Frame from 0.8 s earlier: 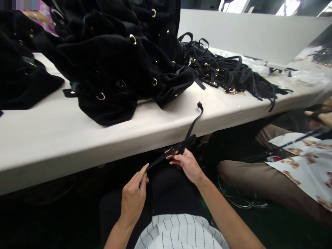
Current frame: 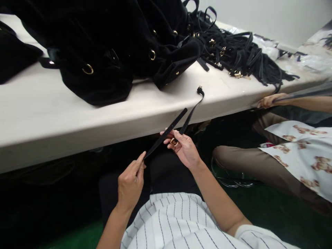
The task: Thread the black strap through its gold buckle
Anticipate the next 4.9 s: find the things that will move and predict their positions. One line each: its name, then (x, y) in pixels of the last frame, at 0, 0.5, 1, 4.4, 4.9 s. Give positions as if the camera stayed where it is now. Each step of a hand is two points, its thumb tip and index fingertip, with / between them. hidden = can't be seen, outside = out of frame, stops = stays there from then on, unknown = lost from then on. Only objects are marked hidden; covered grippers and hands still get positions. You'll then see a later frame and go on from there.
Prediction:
long black strap: (160, 140) (159, 137) (157, 141) (121, 181) (148, 160)
left hand: (144, 164)/(145, 152) (149, 163)/(149, 153) (142, 168)/(141, 156) outside unknown
right hand: (174, 131)/(166, 129) (180, 129)/(167, 131) (182, 128)/(172, 126) unknown

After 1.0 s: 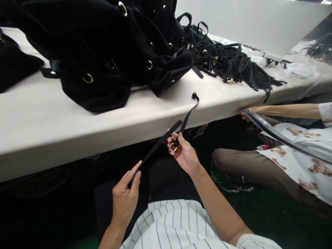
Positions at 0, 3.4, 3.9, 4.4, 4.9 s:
long black strap: (156, 147) (119, 189) (147, 166) (192, 129) (157, 140)
short black strap with gold buckle: (185, 122) hidden hidden (174, 123) (183, 138)
left hand: (141, 174)/(139, 163) outside unknown

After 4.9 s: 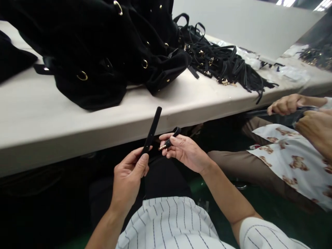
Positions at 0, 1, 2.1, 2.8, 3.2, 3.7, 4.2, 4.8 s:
long black strap: (150, 137) (157, 161) (166, 151) (172, 156) (174, 158) (168, 163) (156, 169) (155, 173)
short black strap with gold buckle: (174, 135) (174, 145) (160, 164) (188, 142) (203, 136) (197, 140) (185, 145) (172, 152)
left hand: (149, 155)/(148, 148) (147, 170)/(149, 169) (160, 162)/(161, 159) (163, 165)/(167, 165) (158, 172)/(160, 172) (150, 183)/(150, 179) (135, 188)/(137, 184) (155, 163)/(162, 164)
right hand: (171, 137)/(163, 139) (173, 141)/(168, 140) (168, 158)/(166, 149) (189, 131)/(182, 136) (202, 129)/(199, 131) (200, 130)/(194, 135) (189, 135)/(180, 140) (174, 143)/(167, 147)

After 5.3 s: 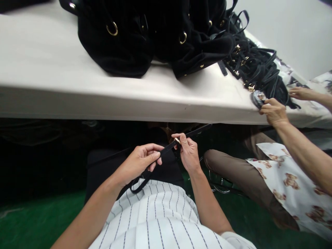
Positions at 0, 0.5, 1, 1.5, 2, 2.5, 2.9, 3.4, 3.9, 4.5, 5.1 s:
long black strap: (158, 158) (161, 152) (166, 143) (164, 144) (164, 150) (159, 152) (160, 155) (159, 157) (144, 157) (136, 164) (136, 170)
short black strap with gold buckle: (176, 143) (173, 146) (160, 152) (159, 158) (157, 162) (153, 162) (154, 165) (152, 166) (150, 169) (151, 168) (151, 172)
left hand: (163, 152)/(165, 150) (161, 151)/(164, 148) (163, 148)/(162, 146) (161, 149)/(162, 146) (161, 153)/(160, 153) (156, 153)/(154, 155) (157, 155)/(155, 158) (157, 156)/(154, 159) (149, 162)/(148, 162) (146, 166)/(141, 165) (145, 168)/(143, 167)
right hand: (182, 135)/(173, 136) (177, 142)/(171, 132) (165, 151)/(166, 145) (164, 153)/(163, 151) (162, 156)/(161, 155) (157, 157)/(155, 158) (157, 161)/(157, 158) (155, 163)/(157, 161) (153, 162)/(150, 164) (150, 165)/(145, 167) (151, 168)/(144, 172)

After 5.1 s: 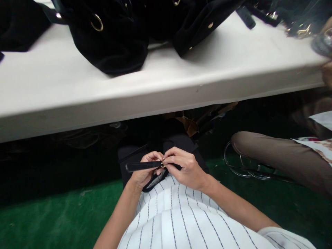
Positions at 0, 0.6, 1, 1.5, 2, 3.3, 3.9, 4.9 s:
long black strap: (154, 165) (172, 162) (176, 168) (178, 173) (177, 176) (174, 175) (175, 175) (177, 174)
short black strap with gold buckle: (168, 165) (172, 169) (181, 170) (184, 174) (182, 174) (181, 175) (181, 174) (183, 175)
left hand: (162, 162)/(161, 161) (167, 165)/(169, 164) (174, 172)/(175, 169) (175, 176)/(177, 174) (177, 178)/(176, 175) (174, 177)/(176, 177) stops
right hand: (167, 162)/(161, 167) (169, 166)/(168, 166) (173, 171)/(174, 171) (176, 178)/(176, 175) (177, 170)/(178, 175) (175, 173)/(175, 177) (175, 173)/(174, 176) (178, 177)/(176, 176)

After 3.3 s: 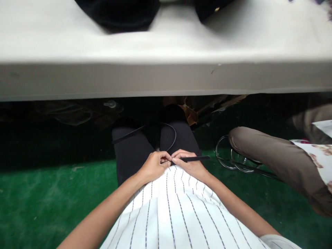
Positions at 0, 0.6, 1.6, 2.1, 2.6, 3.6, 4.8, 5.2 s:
long black strap: (171, 161) (172, 161) (174, 160) (175, 162) (175, 161) (167, 150) (147, 148) (155, 142)
short black strap with gold buckle: (177, 162) (178, 161) (180, 162) (181, 164) (182, 161) (190, 148) (175, 146) (182, 139)
left hand: (171, 163)/(172, 163) (171, 164)/(171, 162) (173, 162)/(171, 162) (172, 162)/(171, 163) (175, 161)/(172, 154) (163, 142)/(165, 146) (139, 148)/(140, 147) (174, 147)/(179, 132)
right hand: (172, 159)/(172, 163) (172, 160)/(170, 162) (174, 163)/(173, 163) (172, 165)/(175, 165) (175, 161)/(172, 157) (182, 154)/(174, 145) (192, 142)/(184, 140) (198, 137)/(188, 134)

